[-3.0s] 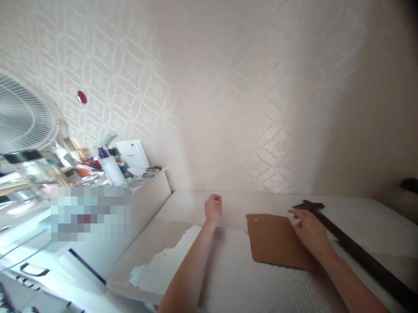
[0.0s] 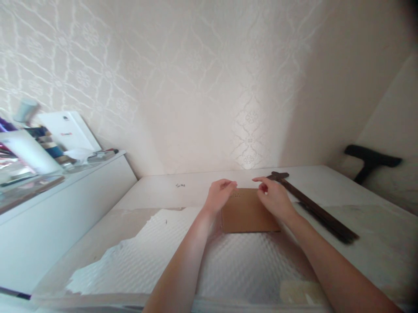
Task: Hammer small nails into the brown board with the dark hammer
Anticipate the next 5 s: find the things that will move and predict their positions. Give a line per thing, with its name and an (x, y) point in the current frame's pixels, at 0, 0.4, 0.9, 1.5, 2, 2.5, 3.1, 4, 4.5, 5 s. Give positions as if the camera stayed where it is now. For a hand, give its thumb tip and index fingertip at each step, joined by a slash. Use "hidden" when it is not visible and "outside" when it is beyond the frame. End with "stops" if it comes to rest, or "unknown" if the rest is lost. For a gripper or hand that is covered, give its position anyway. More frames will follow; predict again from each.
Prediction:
dark hammer: (308, 203) (308, 203) (308, 203) (308, 203) (308, 203) (308, 203) (308, 203) (304, 200) (278, 190) (276, 197)
small nail: (236, 185) (228, 190) (229, 190) (232, 192) stops
left hand: (236, 183)/(237, 187) (228, 188)/(228, 187) (229, 189)/(231, 189) (231, 192)/(234, 191) (231, 193)/(233, 193) (231, 194)/(233, 194) (231, 192)/(232, 193) (231, 185)/(233, 194) (226, 179)/(231, 186) (221, 178)/(227, 183)
right hand: (262, 191)/(253, 181) (256, 195)/(250, 186) (251, 199)/(245, 192) (251, 200)/(243, 192) (252, 199)/(249, 189) (252, 199)/(249, 189) (252, 200)/(251, 188) (294, 190)/(290, 183) (265, 186)/(260, 171) (255, 193)/(246, 181)

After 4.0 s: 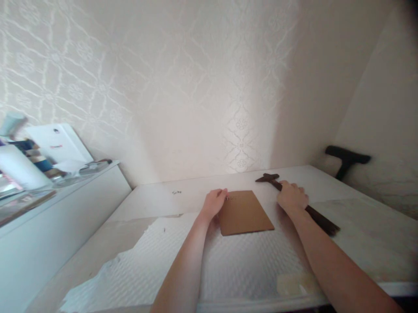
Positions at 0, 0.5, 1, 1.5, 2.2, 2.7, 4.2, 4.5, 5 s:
dark hammer: (294, 198) (269, 191) (266, 197) stops
left hand: (226, 189)/(228, 198) (221, 184)/(226, 190) (217, 182)/(223, 187) stops
right hand: (285, 190)/(281, 183) (258, 188)/(253, 173) (249, 195)/(240, 184) (253, 193)/(243, 180) (251, 197)/(240, 185) stops

